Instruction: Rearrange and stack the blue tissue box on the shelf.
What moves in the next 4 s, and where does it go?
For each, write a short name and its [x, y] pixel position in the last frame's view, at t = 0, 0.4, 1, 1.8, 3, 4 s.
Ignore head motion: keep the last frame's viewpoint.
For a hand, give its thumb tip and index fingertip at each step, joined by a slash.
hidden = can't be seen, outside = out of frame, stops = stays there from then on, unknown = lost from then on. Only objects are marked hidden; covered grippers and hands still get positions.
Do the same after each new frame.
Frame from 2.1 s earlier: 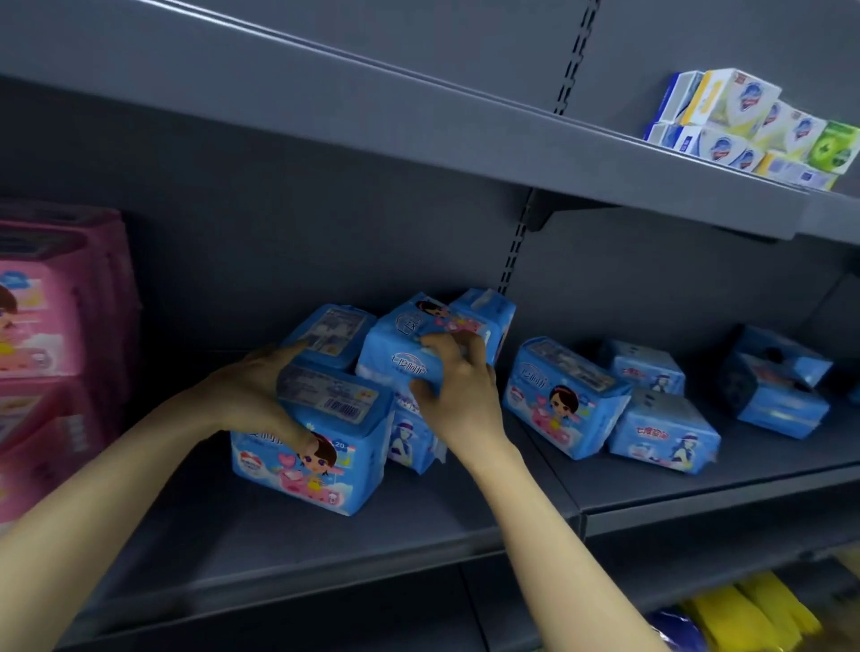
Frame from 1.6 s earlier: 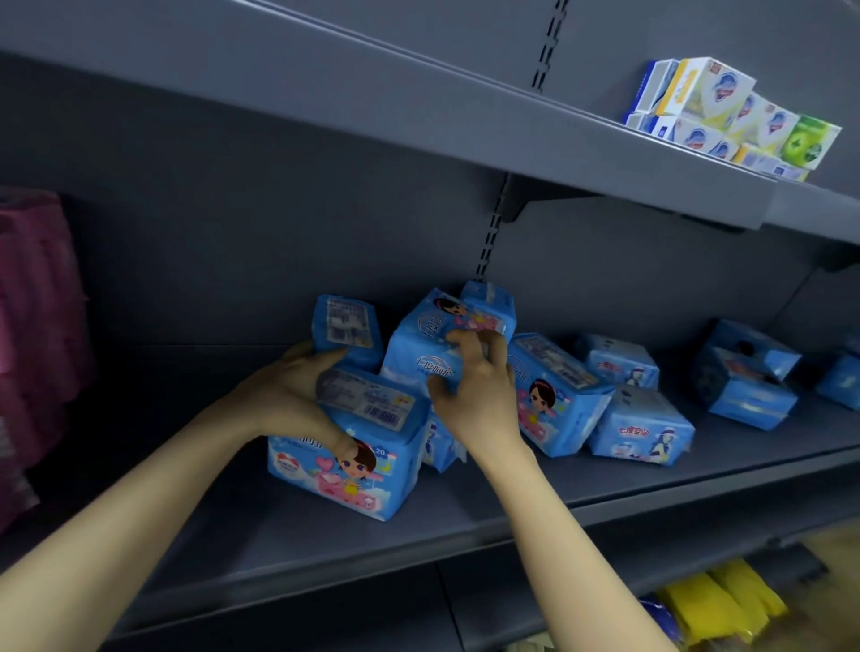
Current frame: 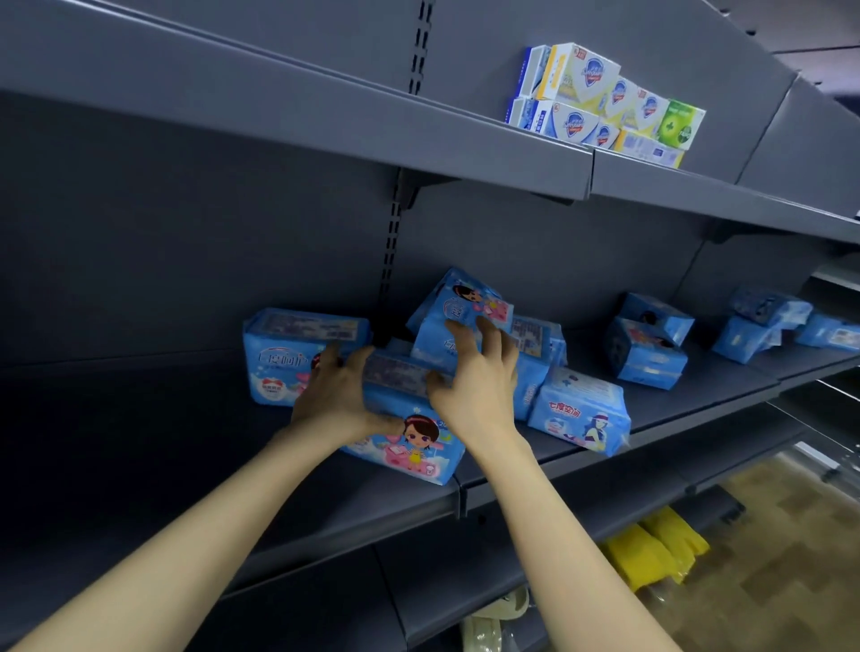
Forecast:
blue tissue pack with cartoon girl: [403, 419] [397, 425] [402, 416] [344, 433] [122, 449] [98, 390]
left hand: [406, 424]/[371, 336] [321, 407]/[306, 348] [380, 423]/[355, 349] [327, 434]/[288, 359] [83, 464]/[34, 379] [59, 412]/[9, 335]
right hand: [438, 368]/[451, 313] [360, 372]/[363, 346] [419, 416]/[452, 370] [355, 438]/[386, 381] [140, 442]/[171, 365] [133, 397]/[128, 336]

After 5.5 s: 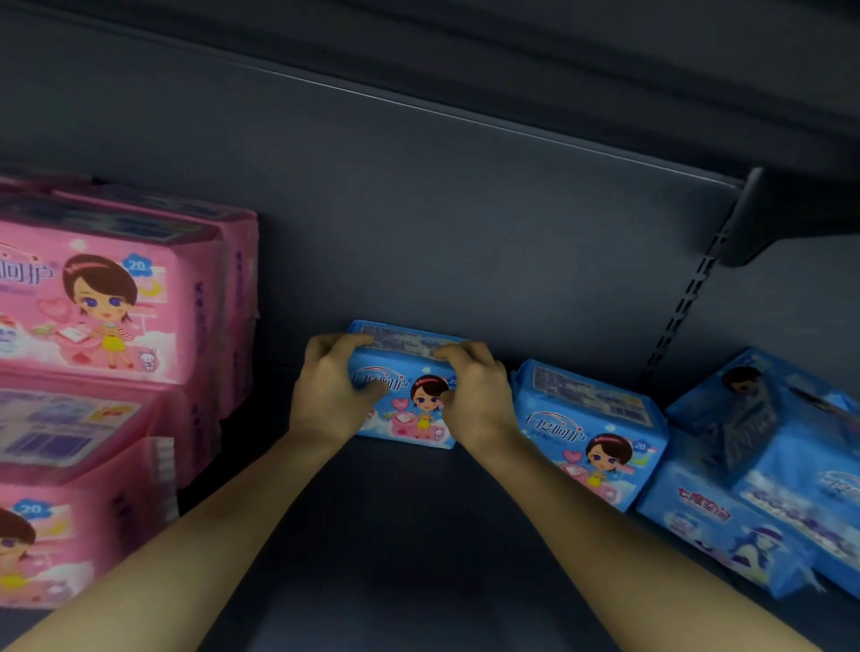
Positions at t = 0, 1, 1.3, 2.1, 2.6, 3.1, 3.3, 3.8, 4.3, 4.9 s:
blue tissue pack with cartoon girl: [589, 434] [589, 434] [588, 433] [568, 432] [563, 443] [563, 538] [537, 540] [478, 552] [481, 562] [475, 530]
left hand: [382, 381]/[367, 330] [473, 486]/[461, 389] [515, 534]/[498, 437] [484, 561]/[479, 486] [498, 543]/[493, 439] [560, 644]/[489, 390] [504, 600]/[472, 416] [456, 639]/[396, 440] [456, 602]/[386, 477] [435, 542]/[415, 463]
right hand: [452, 394]/[434, 347] [509, 501]/[490, 433] [598, 479]/[582, 422] [605, 471]/[597, 367] [596, 478]/[588, 377] [629, 584]/[594, 452] [605, 579]/[585, 424] [536, 571]/[582, 437] [527, 575]/[590, 441] [515, 543]/[559, 430]

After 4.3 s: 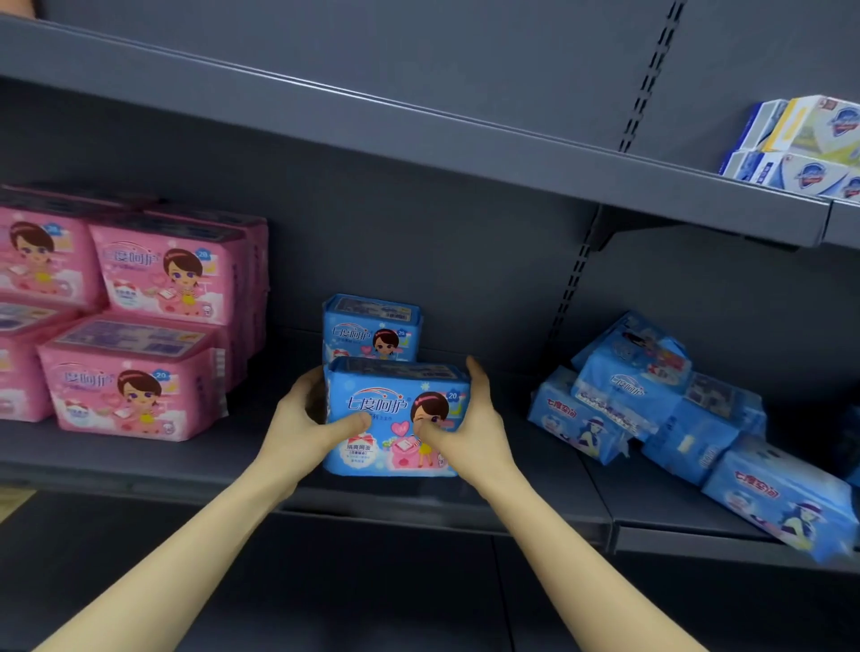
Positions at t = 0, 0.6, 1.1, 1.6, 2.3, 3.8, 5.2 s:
blue tissue pack with cartoon girl: [396, 418] [392, 399] [369, 369] [367, 319] [378, 275] stops
left hand: [375, 427]/[343, 372] [366, 399]/[357, 360] [343, 352]/[338, 304] [338, 287]/[340, 260] [348, 253]/[351, 238] [341, 258]/[348, 240] [335, 346]/[342, 326]
right hand: [416, 418]/[465, 355] [409, 400]/[444, 347] [390, 382]/[424, 329] [386, 318]/[417, 278] [393, 279]/[425, 239] [408, 282]/[416, 251] [393, 368]/[417, 335]

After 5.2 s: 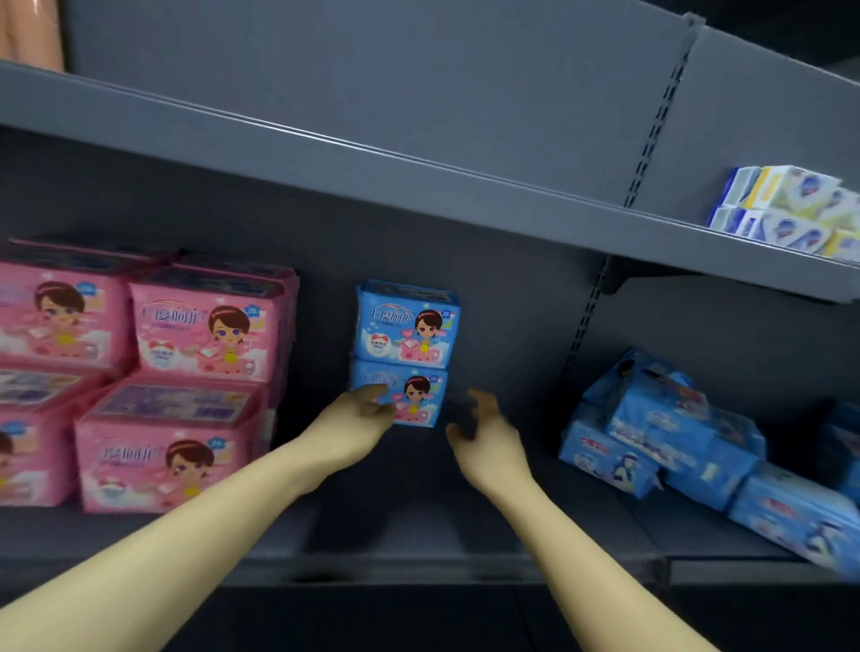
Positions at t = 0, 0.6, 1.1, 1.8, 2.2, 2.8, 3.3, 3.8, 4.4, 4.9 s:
blue tissue pack with cartoon girl: [661, 418] [661, 418] [661, 418] [661, 418] [654, 415] [643, 412] [615, 401] [597, 405] [577, 409] [601, 434]
left hand: [396, 401]/[393, 378] [470, 508]/[450, 445] [587, 502]/[563, 445] [639, 450]/[619, 428] [629, 438]/[605, 415] [606, 434]/[580, 408] [582, 434]/[551, 406] [573, 393]/[543, 391] [575, 394]/[549, 398] [610, 443]/[524, 394]
right hand: [450, 419]/[467, 383] [537, 506]/[555, 467] [658, 514]/[671, 479] [704, 463]/[718, 454] [703, 418]/[700, 443] [671, 400]/[663, 420] [636, 423]/[675, 378] [619, 453]/[646, 397] [621, 460]/[635, 408] [678, 439]/[668, 392]

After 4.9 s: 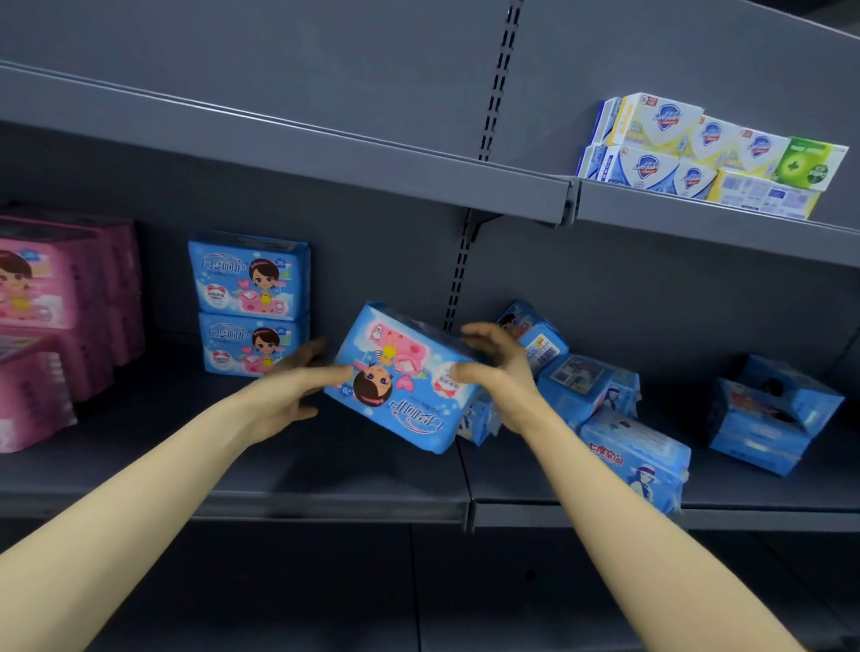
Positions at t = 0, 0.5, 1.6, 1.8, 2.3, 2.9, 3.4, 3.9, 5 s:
blue tissue pack with cartoon girl: [404, 378] [390, 351] [349, 350] [326, 362] [332, 400] [365, 385] [329, 357] [254, 365] [221, 365]
left hand: [365, 380]/[340, 340] [357, 389]/[361, 357] [328, 335]/[326, 344] [299, 332]/[331, 363] [361, 413]/[366, 414] [318, 344]/[324, 334] [290, 318]/[282, 307] [237, 370]/[233, 299] [228, 370]/[230, 315]
right hand: [445, 377]/[456, 333] [437, 363]/[444, 345] [391, 354]/[408, 335] [414, 354]/[405, 325] [383, 424]/[359, 315] [399, 411]/[383, 343] [353, 372]/[367, 313] [272, 378]/[278, 329] [243, 372]/[257, 329]

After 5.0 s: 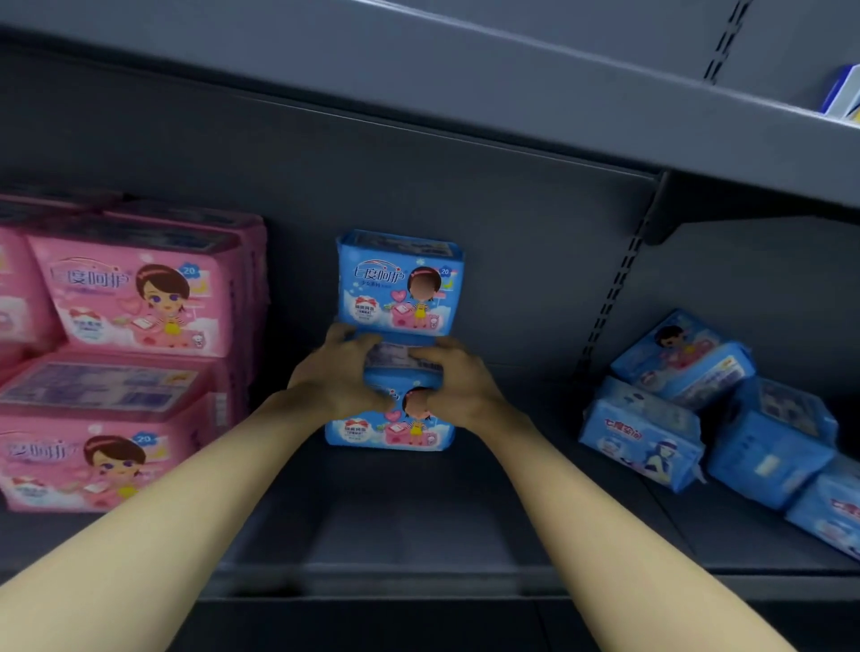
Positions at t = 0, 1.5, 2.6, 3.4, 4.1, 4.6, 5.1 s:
light blue tissue pack with sailor figure: [829, 507] [829, 507] [829, 507] [847, 518] outside outside outside
left hand: [393, 402]/[380, 332] [521, 411]/[512, 359] [820, 470]/[798, 412] [856, 530]/outside outside outside [830, 456]/[752, 372]
right hand: [409, 403]/[411, 349] [566, 417]/[576, 365] outside outside outside outside [830, 453]/[799, 408]

